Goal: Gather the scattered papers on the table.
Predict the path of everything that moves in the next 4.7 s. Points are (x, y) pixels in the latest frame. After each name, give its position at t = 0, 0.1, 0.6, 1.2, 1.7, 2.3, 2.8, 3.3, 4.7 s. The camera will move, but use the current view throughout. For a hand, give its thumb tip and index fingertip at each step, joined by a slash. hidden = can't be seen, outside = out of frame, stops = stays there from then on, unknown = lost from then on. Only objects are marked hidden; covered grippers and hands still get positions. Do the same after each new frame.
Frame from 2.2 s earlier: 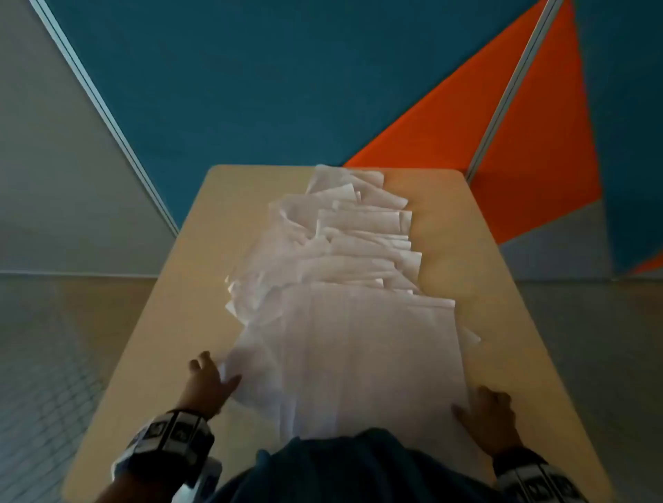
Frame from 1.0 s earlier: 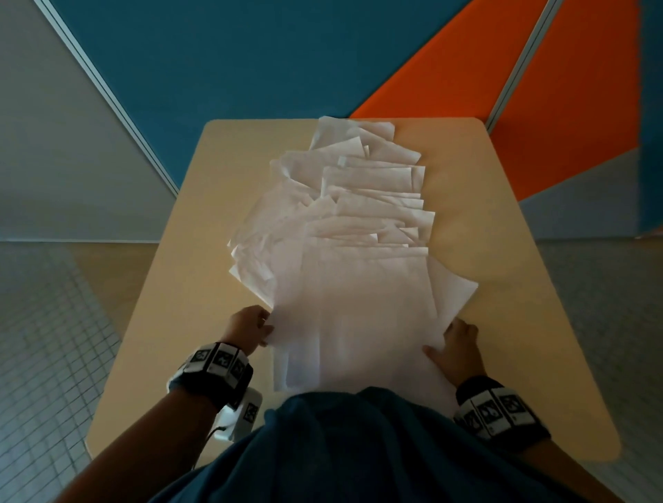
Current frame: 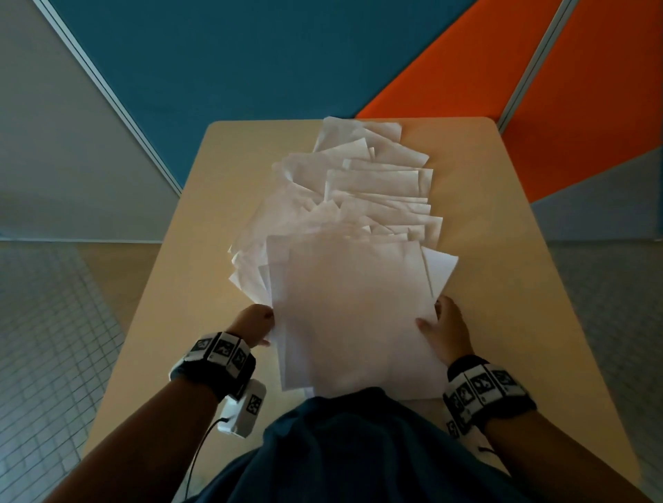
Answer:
stack of white paper sheets: (352, 270) (353, 267) (352, 261) (350, 265) (355, 265) (358, 258) (357, 251) (359, 251) (347, 257)
left hand: (272, 318)/(276, 318) (267, 306)/(243, 303) (298, 274)/(280, 251) (286, 306)/(270, 294) (288, 309)/(284, 311) (277, 296)/(284, 299) (285, 268)/(282, 271) (309, 247)/(299, 243) (287, 248)/(263, 246)
right hand: (419, 320)/(433, 306) (431, 315)/(454, 306) (415, 294)/(420, 277) (427, 305)/(439, 298) (444, 297)/(445, 307) (443, 297)/(442, 289) (441, 290)/(433, 286) (431, 288)/(424, 296) (410, 265)/(419, 253)

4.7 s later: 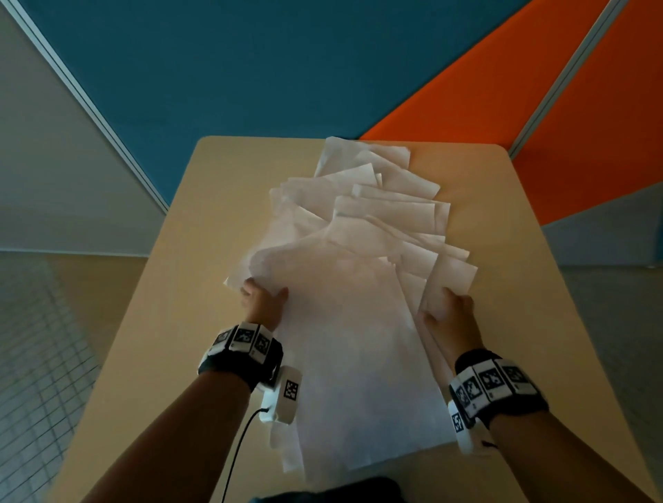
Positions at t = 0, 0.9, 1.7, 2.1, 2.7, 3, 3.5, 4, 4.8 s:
stack of white paper sheets: (352, 301) (364, 317) (359, 294) (354, 289) (354, 283) (353, 286) (356, 288) (361, 308) (362, 313)
left hand: (286, 291)/(258, 286) (287, 320)/(237, 316) (277, 267)/(239, 277) (259, 253)/(255, 255) (271, 218)/(268, 244) (267, 266)/(272, 268) (291, 237)/(283, 247) (288, 317)/(284, 311) (282, 343)/(290, 352)
right hand: (425, 314)/(433, 299) (443, 318)/(471, 321) (429, 280)/(462, 260) (442, 274)/(454, 250) (439, 253)/(454, 247) (434, 282)/(435, 279) (431, 275)/(429, 268) (416, 334)/(434, 314) (429, 340)/(432, 354)

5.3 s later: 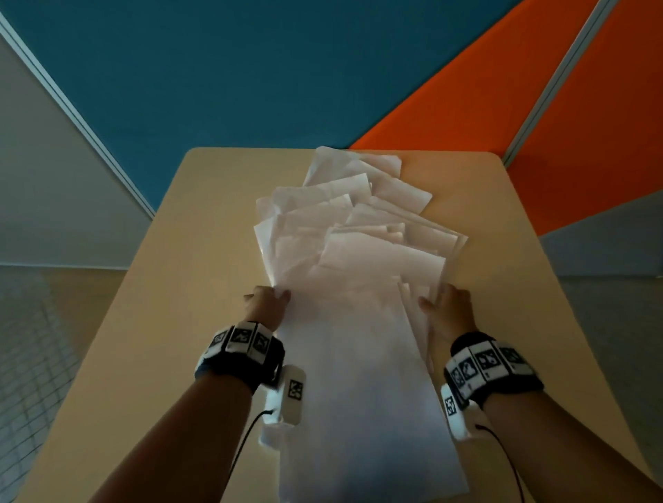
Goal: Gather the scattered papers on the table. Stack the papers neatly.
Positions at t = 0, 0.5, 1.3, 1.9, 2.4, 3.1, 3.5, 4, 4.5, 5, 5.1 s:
stack of white paper sheets: (354, 322) (351, 305) (351, 322) (348, 318) (351, 295) (352, 283) (361, 277) (359, 329) (357, 324) (358, 312) (363, 313)
left hand: (278, 294)/(266, 291) (296, 258)/(276, 258) (289, 389)/(266, 322) outside/(336, 379) (318, 427)/(331, 351) (309, 290)/(268, 268) (303, 264)/(280, 259) (298, 331)/(285, 324) (283, 260)/(282, 265) (283, 253)/(287, 257) (291, 252)/(289, 245)
right hand: (417, 300)/(439, 296) (403, 259)/(420, 259) (409, 399)/(420, 327) (386, 489)/(372, 400) (380, 429)/(363, 373) (404, 283)/(430, 265) (398, 262)/(425, 253) (405, 325)/(419, 314) (432, 262)/(428, 263) (448, 240)/(443, 250) (431, 246)/(429, 257)

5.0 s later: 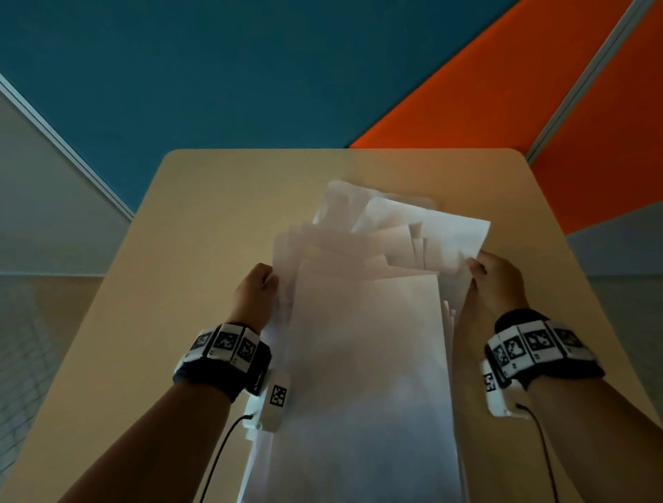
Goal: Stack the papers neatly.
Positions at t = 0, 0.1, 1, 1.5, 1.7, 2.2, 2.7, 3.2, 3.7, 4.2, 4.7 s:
stack of white paper sheets: (363, 347) (369, 349) (358, 369) (357, 384) (356, 386) (360, 414) (361, 361) (364, 344) (363, 338) (350, 351) (353, 337)
left hand: (273, 277)/(277, 282) (283, 276)/(280, 267) (272, 346)/(262, 335) (277, 414)/(259, 388) (292, 417)/(267, 387) outside/(294, 451) outside/(326, 420) outside/(340, 398) outside/(361, 440) outside/(368, 426) (295, 314)/(252, 289)
right hand: (468, 260)/(462, 270) (447, 266)/(446, 280) (435, 351)/(450, 361) (446, 418)/(456, 418) (420, 423)/(435, 402) outside/(420, 437) outside/(390, 442) (409, 446)/(392, 380) (419, 281)/(444, 275) (403, 319)/(417, 320) (398, 287)/(440, 269)

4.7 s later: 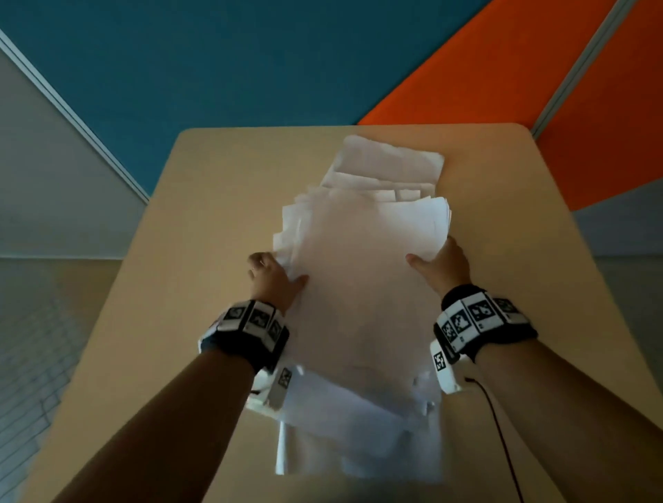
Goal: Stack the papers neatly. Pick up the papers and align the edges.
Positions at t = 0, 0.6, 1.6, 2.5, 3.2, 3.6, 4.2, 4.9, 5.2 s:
stack of white paper sheets: (363, 301) (366, 295) (363, 291) (370, 345) (390, 144) (415, 99) (444, 114) (420, 184) (384, 238)
left hand: (308, 278)/(267, 257) (286, 257)/(262, 237) (320, 258)/(303, 233) (319, 339)/(266, 292) (310, 186)/(297, 145) (330, 211)/(306, 155) (343, 214)/(317, 165) (293, 215)/(280, 189) (286, 270)/(274, 242)
right hand: (405, 254)/(445, 238) (417, 258)/(434, 244) (398, 256)/(401, 251) (403, 318)/(427, 278) (462, 181)/(505, 133) (474, 200)/(510, 148) (496, 230)/(517, 187) (482, 255)/(494, 238) (456, 295)/(463, 263)

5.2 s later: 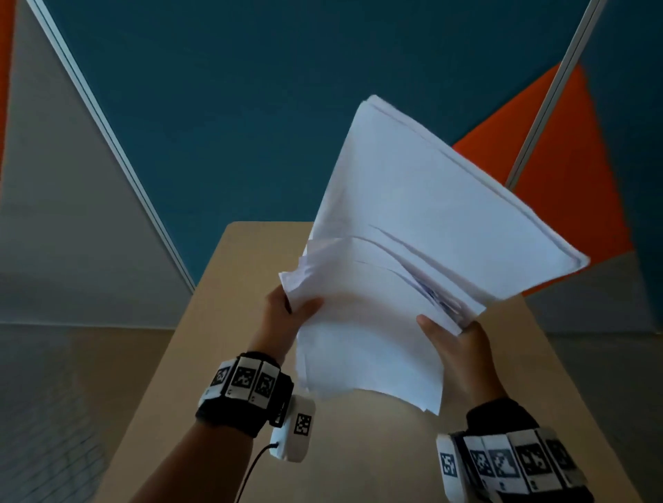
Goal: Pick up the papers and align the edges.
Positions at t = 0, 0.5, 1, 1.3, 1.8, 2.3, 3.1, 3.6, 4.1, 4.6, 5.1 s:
stack of white paper sheets: (378, 285) (387, 311) (379, 335) (378, 329) (375, 331) (376, 339) (375, 343) stops
left hand: (324, 303)/(317, 287) (335, 320)/(325, 298) (335, 307)/(328, 288) (335, 300)/(325, 283) (333, 260)/(333, 263) (325, 256)/(312, 278) (335, 337)/(334, 293) (340, 312)/(339, 299) (342, 285)/(337, 287) (335, 290)/(331, 291) (347, 327)/(350, 302)
right hand: (419, 317)/(421, 299) (429, 340)/(433, 323) (436, 331)/(428, 305) (432, 318)/(429, 291) (441, 314)/(448, 280) (449, 309)/(430, 285) (427, 337)/(422, 299) (431, 329)/(425, 298) (428, 308)/(431, 276) (435, 310)/(428, 274) (428, 332)/(417, 296)

